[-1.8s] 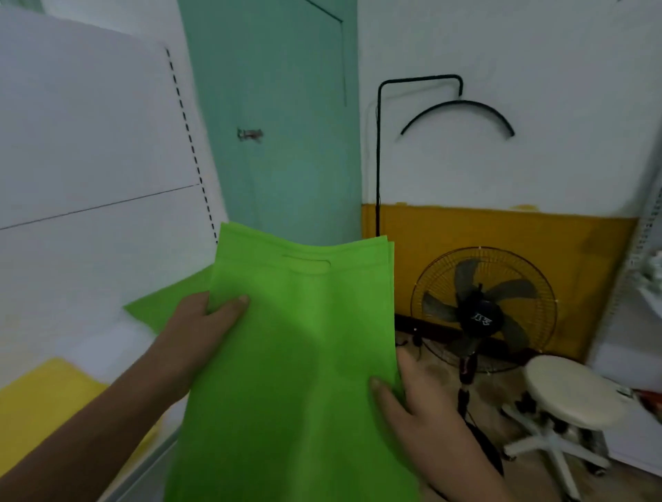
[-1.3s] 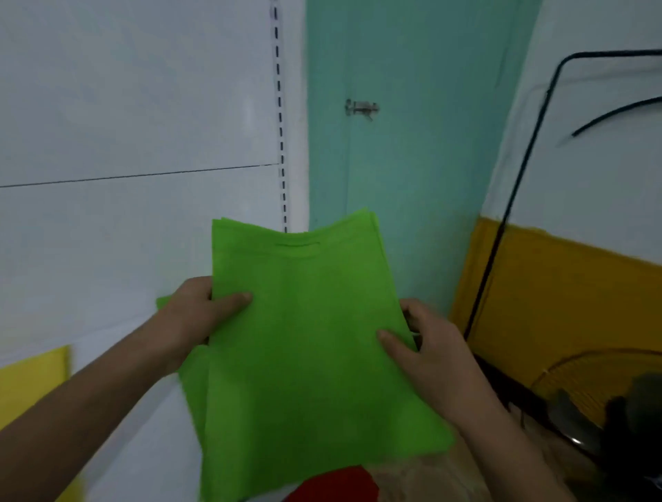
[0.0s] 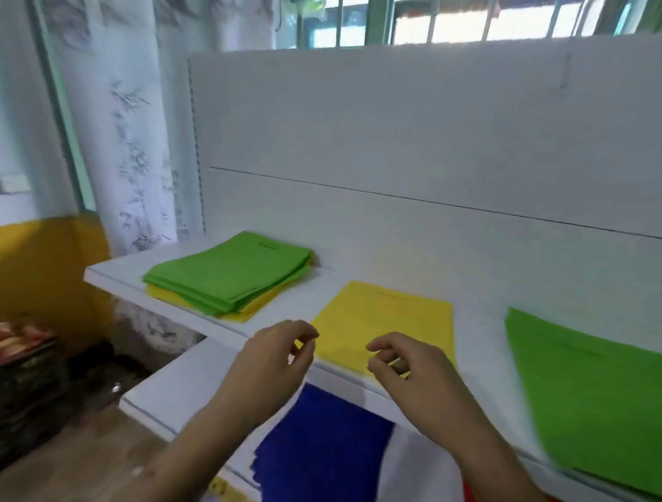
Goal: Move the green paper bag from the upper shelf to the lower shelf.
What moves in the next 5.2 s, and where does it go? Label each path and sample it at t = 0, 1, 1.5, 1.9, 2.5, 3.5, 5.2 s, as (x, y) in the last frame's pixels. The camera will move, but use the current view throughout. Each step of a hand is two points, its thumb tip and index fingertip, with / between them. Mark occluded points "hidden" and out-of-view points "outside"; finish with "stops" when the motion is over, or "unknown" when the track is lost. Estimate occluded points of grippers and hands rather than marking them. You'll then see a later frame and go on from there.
bunch of green bags: (233, 267) (233, 267) (205, 260) (209, 260) (218, 270) (209, 289) outside
left hand: (314, 337)/(323, 334) (210, 259)/(206, 265) (165, 245)/(205, 265) (181, 248)/(207, 263) (217, 250)/(227, 243) (254, 235)/(255, 247) (607, 327)/(619, 319)
right hand: (370, 360)/(364, 351) (259, 279)/(269, 293) (243, 277)/(242, 285) (245, 277)/(242, 283) (246, 262)/(245, 260) (210, 347)/(210, 321) outside

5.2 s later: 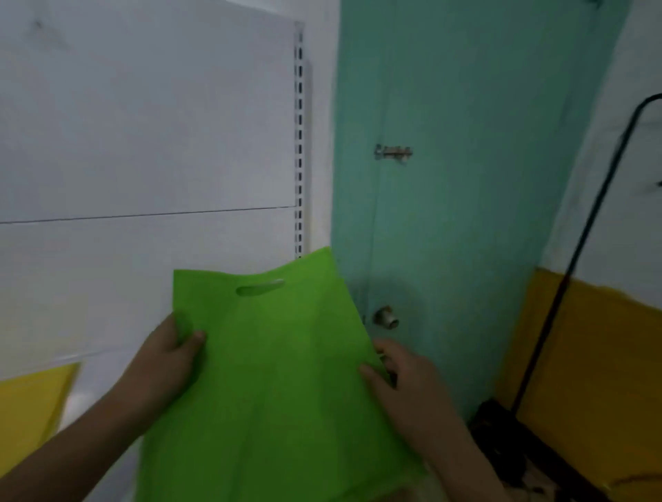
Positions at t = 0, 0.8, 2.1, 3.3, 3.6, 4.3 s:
bunch of green bags: (274, 393) (260, 408) hidden (179, 409) stops
left hand: (210, 328)/(220, 313) (187, 373)/(154, 338) unknown
right hand: (357, 367)/(356, 355) (327, 393)/(321, 369) unknown

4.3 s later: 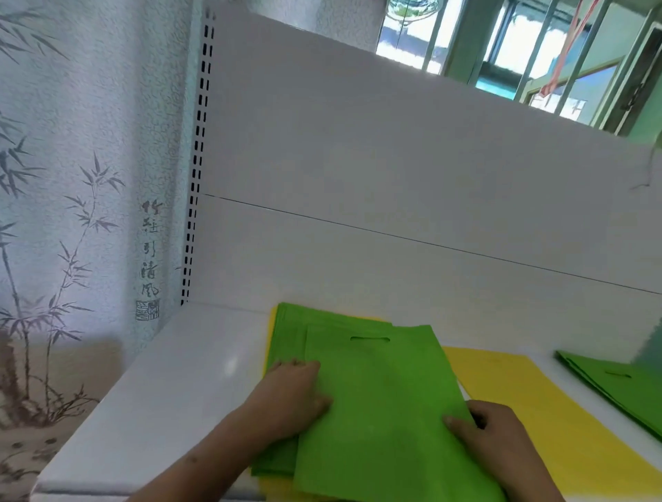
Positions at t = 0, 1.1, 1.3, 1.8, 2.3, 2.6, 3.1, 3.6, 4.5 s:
bunch of green bags: (383, 419) (362, 421) (419, 466) outside outside outside outside (653, 428) (628, 390)
left hand: (330, 392)/(320, 360) (317, 344)/(326, 347) (381, 356)/(396, 364) outside outside outside outside (621, 392)/(587, 349) (643, 392)/(630, 388)
right hand: (442, 424)/(440, 427) (436, 424)/(430, 410) (517, 489)/(510, 477) outside unknown

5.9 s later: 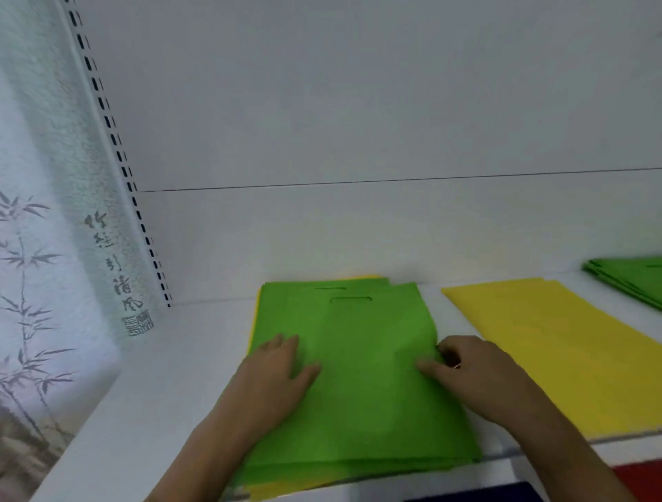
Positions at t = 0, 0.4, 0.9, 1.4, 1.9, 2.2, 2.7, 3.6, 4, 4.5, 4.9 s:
bunch of green bags: (362, 373) (369, 376) (384, 377) (384, 370) (386, 368) (383, 354) (395, 388) outside outside outside (641, 330)
left hand: (323, 358)/(299, 333) (325, 369)/(317, 333) (280, 332)/(282, 328) (309, 340)/(299, 307) (326, 327)/(335, 330) (324, 325)/(330, 321) (335, 358)/(339, 346) outside outside outside outside/(643, 269)
right hand: (416, 360)/(443, 374) (423, 375)/(438, 386) (443, 373)/(444, 367) (447, 360)/(451, 332) (459, 372)/(467, 320) (457, 364)/(462, 359) (476, 409)/(454, 388) unknown

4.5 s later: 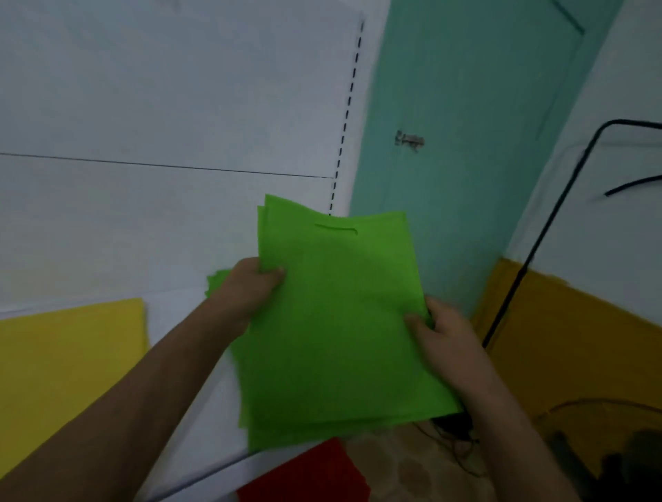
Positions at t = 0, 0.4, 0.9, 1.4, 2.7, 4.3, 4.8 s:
bunch of green bags: (341, 321) (314, 321) (311, 322) outside stops
left hand: (281, 271)/(287, 271) (254, 300)/(241, 283) (248, 305)/(232, 289) (33, 385)/(75, 369) unknown
right hand: (405, 317)/(398, 306) (352, 308)/(349, 302) (360, 304)/(354, 291) (258, 376)/(250, 347) outside unknown

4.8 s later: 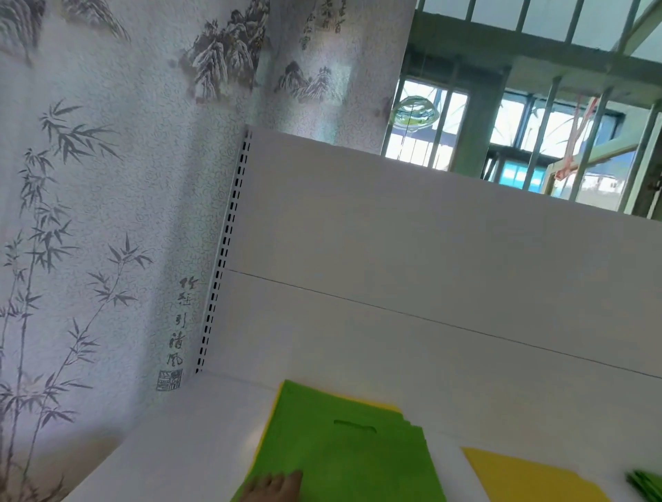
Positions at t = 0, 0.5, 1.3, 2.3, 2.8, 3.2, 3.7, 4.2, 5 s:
bunch of green bags: (346, 466) (353, 483) outside (348, 488) (355, 467) (345, 491) (379, 447) outside outside

